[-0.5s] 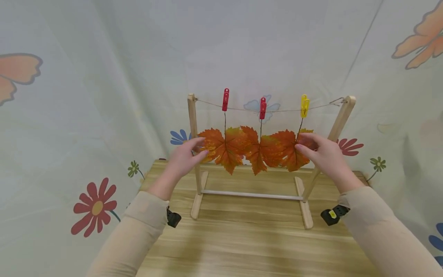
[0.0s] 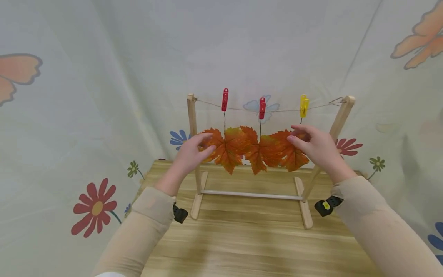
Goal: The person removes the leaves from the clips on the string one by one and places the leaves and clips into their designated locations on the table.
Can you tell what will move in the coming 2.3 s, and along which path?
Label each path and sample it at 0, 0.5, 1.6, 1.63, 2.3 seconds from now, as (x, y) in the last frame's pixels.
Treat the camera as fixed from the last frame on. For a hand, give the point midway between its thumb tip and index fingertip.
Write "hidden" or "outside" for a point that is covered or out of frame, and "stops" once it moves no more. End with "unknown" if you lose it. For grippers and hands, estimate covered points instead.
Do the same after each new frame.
left hand: (211, 141) (214, 134) (219, 128) stops
right hand: (284, 133) (273, 126) (241, 116) (240, 115) (229, 106)

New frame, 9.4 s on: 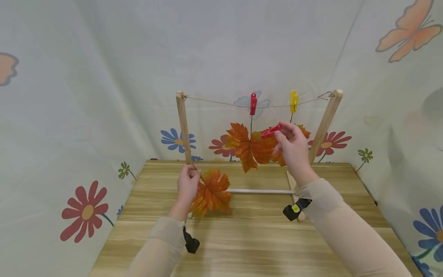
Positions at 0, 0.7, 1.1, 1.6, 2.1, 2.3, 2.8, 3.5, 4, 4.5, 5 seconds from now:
orange maple leaf: (211, 192) (210, 195) (210, 197) (210, 200) (213, 203) (213, 205) (213, 209) (216, 212) stops
red clothespin: (271, 132) (281, 147) (282, 155) (285, 167) (288, 181) (288, 184) (284, 196) (283, 210) (283, 214) (281, 217) (280, 218)
left hand: (195, 169) (191, 173) (189, 176) (185, 181) (187, 186) (187, 187) (187, 191) (188, 196) (187, 200) stops
right hand: (272, 127) (281, 143) (282, 152) (285, 163) (286, 177) (285, 180) (282, 192) (279, 205) (281, 210) (281, 215) (280, 216)

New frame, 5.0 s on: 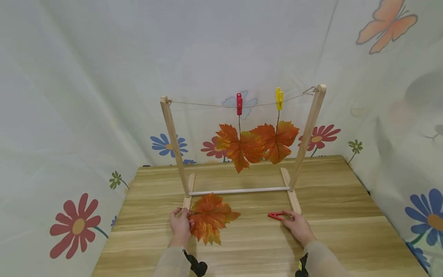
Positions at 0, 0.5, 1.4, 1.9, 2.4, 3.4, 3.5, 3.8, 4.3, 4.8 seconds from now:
left hand: (180, 206) (182, 209) (184, 204) (186, 199) (192, 191) (198, 173) (198, 172) (200, 167) (202, 157) (203, 151)
right hand: (276, 214) (276, 214) (278, 210) (278, 206) (281, 201) (282, 177) (282, 176) (284, 170) (286, 159) (284, 151)

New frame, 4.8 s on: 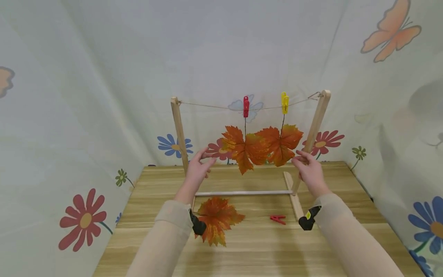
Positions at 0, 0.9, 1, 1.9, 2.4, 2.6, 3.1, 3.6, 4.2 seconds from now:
left hand: (209, 152) (213, 146) (213, 146) (215, 146) (215, 143) (217, 141) (219, 139) (224, 133) (236, 129)
right hand: (288, 154) (291, 141) (291, 140) (289, 143) (288, 139) (287, 136) (285, 128) (280, 119) (273, 111)

